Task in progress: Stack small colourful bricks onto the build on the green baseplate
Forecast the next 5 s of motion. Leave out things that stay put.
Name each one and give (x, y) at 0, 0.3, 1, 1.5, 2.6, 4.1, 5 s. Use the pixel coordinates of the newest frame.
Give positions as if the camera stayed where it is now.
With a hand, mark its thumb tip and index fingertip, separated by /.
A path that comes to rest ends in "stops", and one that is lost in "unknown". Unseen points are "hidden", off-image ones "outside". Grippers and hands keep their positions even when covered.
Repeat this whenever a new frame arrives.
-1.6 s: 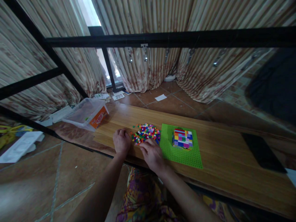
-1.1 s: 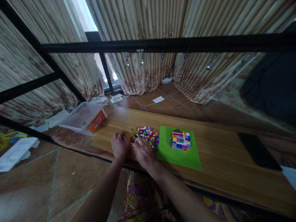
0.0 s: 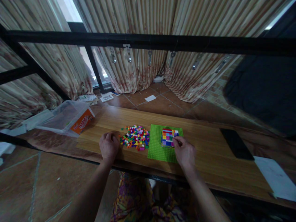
right hand: (175, 139)/(173, 139) (176, 139)/(173, 139) (175, 138)/(175, 138) (177, 138)/(177, 138) (127, 146)/(125, 144) (126, 137)/(126, 138) (126, 139)/(125, 138)

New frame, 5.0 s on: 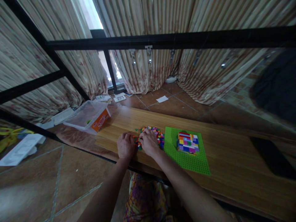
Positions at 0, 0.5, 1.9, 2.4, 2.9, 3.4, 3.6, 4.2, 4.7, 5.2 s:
dark green brick: hidden hidden (170, 182) (169, 178) (168, 172) (170, 167) (177, 167) (177, 171) (168, 168) (161, 149)
teal green brick: hidden hidden (164, 175) (162, 169) (161, 167) (154, 159) hidden hidden hidden hidden
left hand: (131, 137)/(133, 135) (131, 137)/(133, 136) (170, 180)/(169, 181) (170, 173)/(167, 176) (168, 171)/(167, 173) (160, 161)/(157, 167) (152, 150)/(149, 158) (148, 153)/(148, 154) (145, 154)/(145, 152) (138, 150)/(138, 147)
right hand: (140, 140)/(139, 139) (139, 140)/(138, 144) (171, 185)/(168, 185) (172, 177)/(170, 174) (169, 173)/(167, 171) (171, 169)/(168, 165) (178, 169)/(175, 166) (179, 172)/(178, 170) (170, 169)/(167, 168) (162, 150)/(160, 149)

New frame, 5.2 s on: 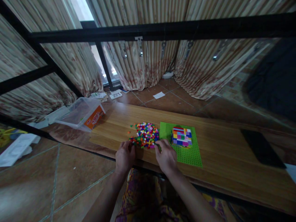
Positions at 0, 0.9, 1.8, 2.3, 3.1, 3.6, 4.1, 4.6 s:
small blue brick: hidden hidden hidden hidden hidden (162, 148) (191, 142) (187, 138)
left hand: (132, 146)/(133, 143) (137, 148)/(136, 144) (138, 133)/(137, 134) (137, 134)/(139, 134) (150, 139)/(148, 138) (164, 150)/(160, 147) (152, 142)/(151, 141) (144, 138)/(144, 137)
right hand: (156, 145)/(154, 144) (155, 141)/(154, 143) (159, 145)/(157, 146) (161, 148)/(158, 149) (160, 149)/(157, 146) (164, 150)/(161, 149) (192, 145)/(188, 143) (188, 139)/(186, 138)

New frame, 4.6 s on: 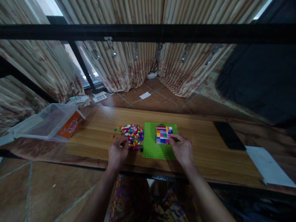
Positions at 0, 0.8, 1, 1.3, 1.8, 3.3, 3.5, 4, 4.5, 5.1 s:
left hand: (128, 141)/(129, 140) (126, 140)/(127, 139) (126, 140)/(127, 140) (127, 140)/(128, 139) (138, 144)/(138, 143) (103, 136)/(103, 134) stops

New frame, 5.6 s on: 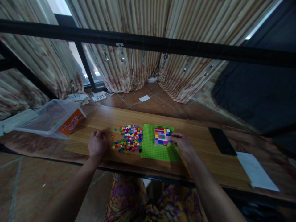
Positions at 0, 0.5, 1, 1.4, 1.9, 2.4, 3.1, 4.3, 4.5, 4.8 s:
right hand: (169, 136)/(172, 136) (142, 147)/(138, 148) (140, 144)/(138, 147) (141, 144)/(139, 146) (173, 141)/(172, 142) (171, 137)/(170, 137) (170, 137)/(171, 136) (130, 145)/(127, 148) (134, 143)/(131, 146) (130, 145)/(127, 148)

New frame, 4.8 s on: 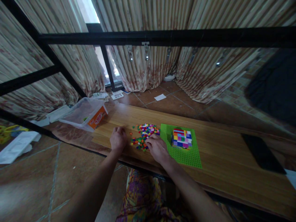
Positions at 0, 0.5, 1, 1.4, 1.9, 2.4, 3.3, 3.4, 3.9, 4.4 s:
right hand: (147, 143)/(145, 146) (148, 140)/(145, 142) (187, 145)/(183, 144) (192, 141)/(188, 141) (191, 141)/(190, 140) (190, 140)/(191, 139) (176, 142)/(175, 142) (163, 145)/(161, 145) (148, 141)/(145, 143) (148, 139)/(145, 143)

